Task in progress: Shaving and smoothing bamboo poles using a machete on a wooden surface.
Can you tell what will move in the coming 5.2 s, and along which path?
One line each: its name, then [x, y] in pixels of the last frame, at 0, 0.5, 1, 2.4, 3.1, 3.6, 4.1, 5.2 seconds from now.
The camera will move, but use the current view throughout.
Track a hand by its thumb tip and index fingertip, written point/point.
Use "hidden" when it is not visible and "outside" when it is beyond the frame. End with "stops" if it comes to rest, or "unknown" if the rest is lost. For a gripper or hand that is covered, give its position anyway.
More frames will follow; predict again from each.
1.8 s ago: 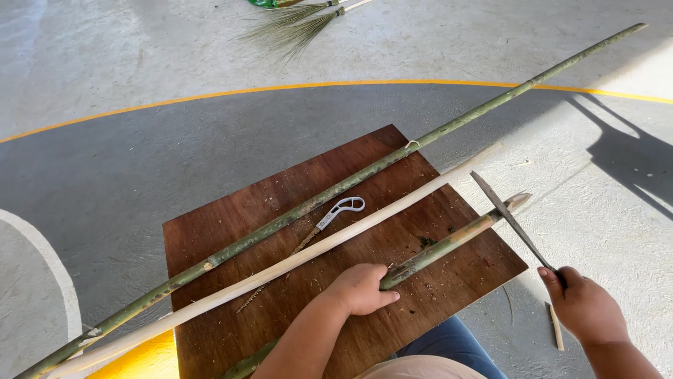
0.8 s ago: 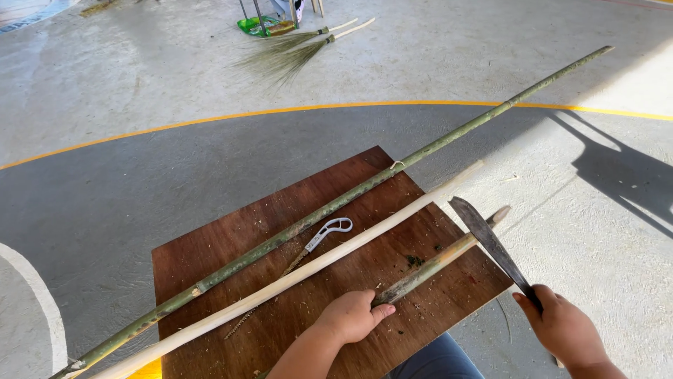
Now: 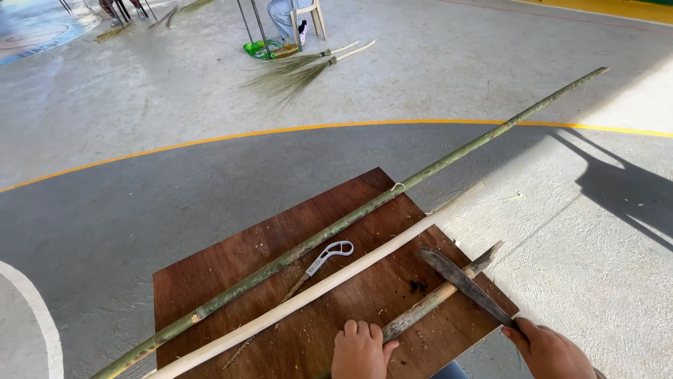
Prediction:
machete: [481, 297] [480, 299] [497, 280] [460, 309] [482, 304] [455, 326] [483, 298] [460, 314]
left hand: [397, 347]/[368, 337] [395, 350]/[368, 339] [396, 346]/[371, 335] [395, 345]/[370, 335] [390, 347]/[368, 338] [389, 346]/[367, 335] [395, 356]/[375, 322] [403, 361]/[375, 325]
right hand: [506, 329]/[519, 336] [510, 326]/[522, 338] [517, 311]/[532, 325] [491, 339]/[507, 346] [502, 326]/[527, 339] [492, 342]/[515, 353] [501, 328]/[524, 340] [491, 335]/[511, 346]

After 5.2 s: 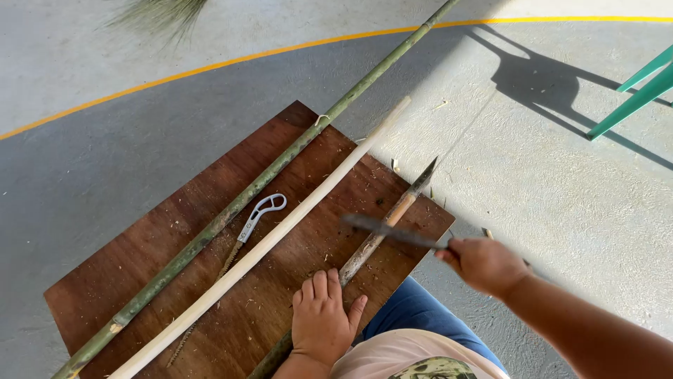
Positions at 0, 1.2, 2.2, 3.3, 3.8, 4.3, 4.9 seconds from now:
machete: [410, 238] [388, 228] [388, 180] [418, 243] [453, 210] [429, 238] [429, 249]
partly shaved green bamboo pole: [344, 276] [347, 288] [346, 290] [354, 284] [356, 288] [355, 287] [355, 294]
left hand: [362, 297]/[331, 271] [356, 293]/[334, 285] [350, 299]/[335, 290] [357, 302]/[348, 282] stops
right hand: [440, 250]/[458, 254] [414, 249]/[420, 250] [412, 210]/[411, 238] [448, 263]/[465, 271] [477, 229]/[488, 239] [459, 260]/[468, 266] [457, 268]/[467, 274]

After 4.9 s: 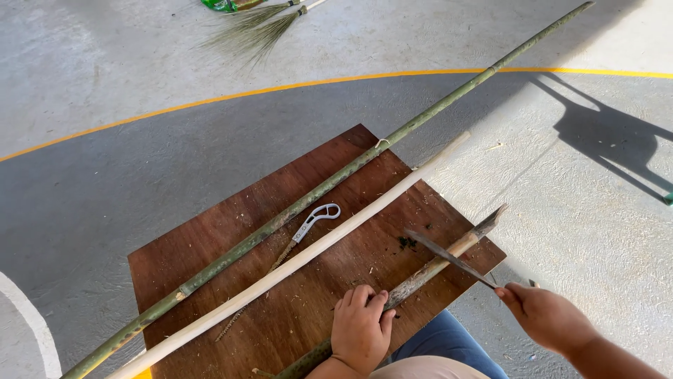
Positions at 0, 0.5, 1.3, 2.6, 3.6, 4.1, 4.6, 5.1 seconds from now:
machete: [468, 271] [499, 240] [493, 239] [493, 246] [487, 252] [481, 267] [498, 247] [489, 260]
right hand: [497, 293]/[506, 302] [522, 261]/[527, 272] [508, 267]/[530, 272] [509, 282]/[523, 284] [507, 287]/[520, 286] [514, 295]/[523, 292] [523, 285]/[534, 288] [523, 292]/[533, 294]

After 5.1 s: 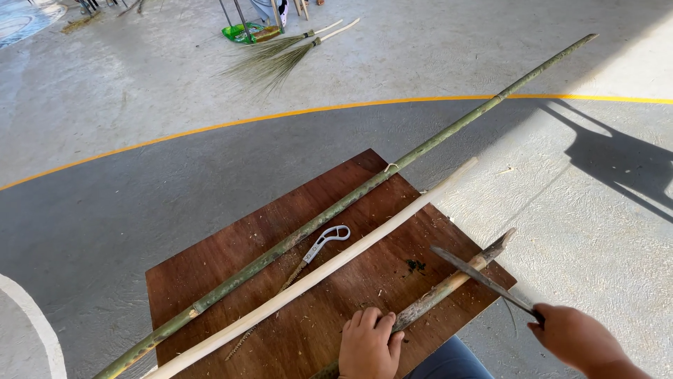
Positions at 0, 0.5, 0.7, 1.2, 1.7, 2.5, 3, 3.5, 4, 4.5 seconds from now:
machete: [497, 287] [510, 276] [508, 274] [507, 274] [507, 275] [480, 305] [419, 306] [422, 302] stops
pale peeled wooden pole: [302, 285] [302, 285] [302, 285] [302, 285] [302, 285] [302, 285] [302, 285] [306, 283] [327, 293] [351, 287]
right hand: [532, 321]/[543, 323] [534, 317]/[546, 326] [532, 316]/[546, 325] [532, 315]/[545, 322] [531, 316]/[546, 321] [495, 331]/[523, 334] [423, 311]/[443, 289] [361, 270]/[360, 240] [371, 280]/[377, 258] [411, 279]/[420, 257]

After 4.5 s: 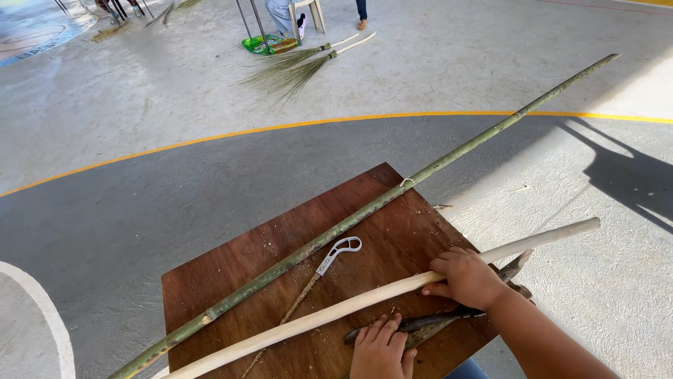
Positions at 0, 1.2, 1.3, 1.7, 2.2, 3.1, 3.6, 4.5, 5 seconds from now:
pale peeled wooden pole: [363, 300] [371, 297] [375, 296] [413, 285] [411, 217] [462, 228] [471, 225] [666, 142] outside
right hand: [424, 295]/[434, 272] [442, 286]/[447, 259] [449, 285]/[454, 264] [478, 251]/[489, 253] [522, 244]/[537, 247] [523, 252]/[539, 259] [528, 258]/[553, 263] [660, 263]/outside unknown

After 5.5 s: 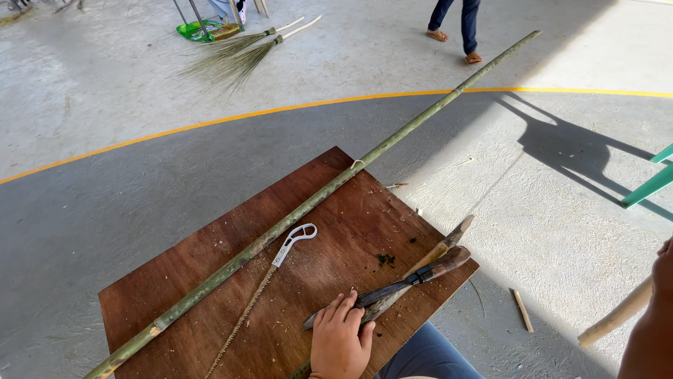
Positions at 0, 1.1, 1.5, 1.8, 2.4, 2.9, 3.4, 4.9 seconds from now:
machete: [396, 286] [393, 289] [394, 288] [393, 287] [385, 295] [378, 296] [383, 291] [383, 296]
pale peeled wooden pole: [634, 301] outside outside outside [598, 89] hidden hidden hidden
smooth yellowish bamboo pole: hidden hidden outside outside outside outside outside [194, 325]
left hand: [371, 324]/[360, 312] [369, 324]/[359, 311] [368, 324]/[358, 313] [366, 322]/[356, 313] [350, 333]/[340, 322] [343, 334]/[333, 321] [356, 328]/[348, 318] [362, 333]/[353, 320]
right hand: outside/[656, 254] [668, 242]/outside [654, 227]/[660, 240] [650, 205]/[651, 218] [586, 209]/[604, 234] [562, 216]/[562, 219] [575, 238]/[582, 247] [371, 211]/[360, 185]

